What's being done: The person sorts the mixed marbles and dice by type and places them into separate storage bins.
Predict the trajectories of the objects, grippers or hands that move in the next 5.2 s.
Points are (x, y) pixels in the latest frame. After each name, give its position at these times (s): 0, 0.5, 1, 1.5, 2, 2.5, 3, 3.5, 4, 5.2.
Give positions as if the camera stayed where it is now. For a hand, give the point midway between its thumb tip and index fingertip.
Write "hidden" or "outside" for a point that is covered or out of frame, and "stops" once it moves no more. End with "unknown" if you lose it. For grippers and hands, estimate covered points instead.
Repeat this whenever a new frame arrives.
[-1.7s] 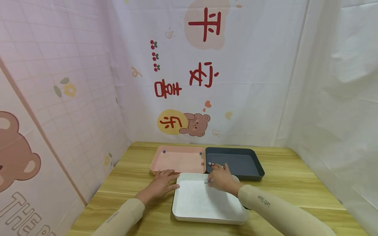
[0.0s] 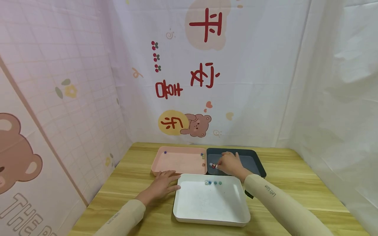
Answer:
white die: (217, 167) (240, 162) (240, 167) stops
right hand: (219, 169) (241, 165) (242, 165) (243, 164) (239, 162) (229, 162) (218, 168) (209, 179) (207, 185) (208, 182)

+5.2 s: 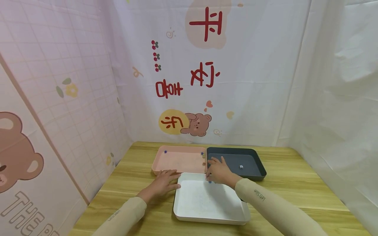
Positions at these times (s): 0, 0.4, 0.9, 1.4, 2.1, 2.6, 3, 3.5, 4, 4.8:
white die: (207, 179) (211, 167) (227, 160) (235, 163) stops
right hand: (208, 181) (212, 169) (228, 162) (236, 165) (238, 164) (238, 167) (240, 170) (240, 177) (239, 181) (241, 181)

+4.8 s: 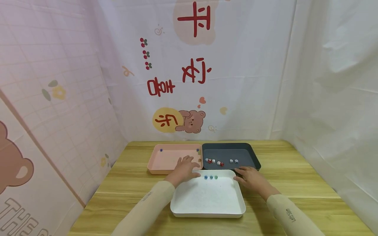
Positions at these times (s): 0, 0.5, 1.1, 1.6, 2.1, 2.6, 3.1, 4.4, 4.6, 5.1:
blue glass marble: (206, 177) (206, 177) (206, 177) (206, 177) (207, 177) (204, 177) hidden hidden hidden (194, 152)
left hand: (200, 173) (204, 177) (207, 180) (206, 180) (205, 181) (203, 180) (203, 176) (177, 155) (177, 154) (178, 152)

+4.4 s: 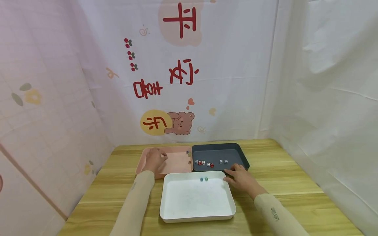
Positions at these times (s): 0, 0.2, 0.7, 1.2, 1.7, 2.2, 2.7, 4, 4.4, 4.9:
teal glass marble: (201, 179) (201, 179) (201, 179) (201, 179) (201, 179) (201, 179) (201, 179) (200, 181) (200, 181) (199, 171)
left hand: (166, 159) (167, 158) (167, 155) (172, 155) (184, 155) (200, 165) (203, 177) (201, 184) (201, 183) (200, 173)

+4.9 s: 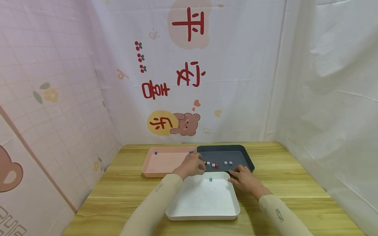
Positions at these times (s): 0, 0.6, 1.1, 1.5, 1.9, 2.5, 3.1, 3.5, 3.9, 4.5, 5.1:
teal glass marble: (204, 170) (187, 160) (176, 158) (174, 157) (172, 158) (188, 152) stops
left hand: (205, 173) (187, 162) (176, 159) (173, 158) (172, 160) (173, 156) (176, 155) (186, 154) (200, 161) (211, 179) (211, 182)

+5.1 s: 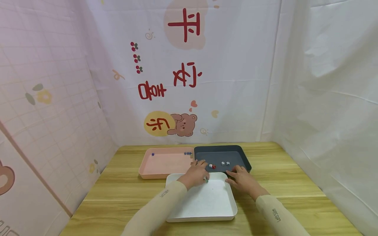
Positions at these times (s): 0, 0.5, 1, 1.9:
green glass marble: (207, 180) (207, 181) (206, 172) (175, 161)
left hand: (208, 183) (208, 183) (206, 174) (176, 161)

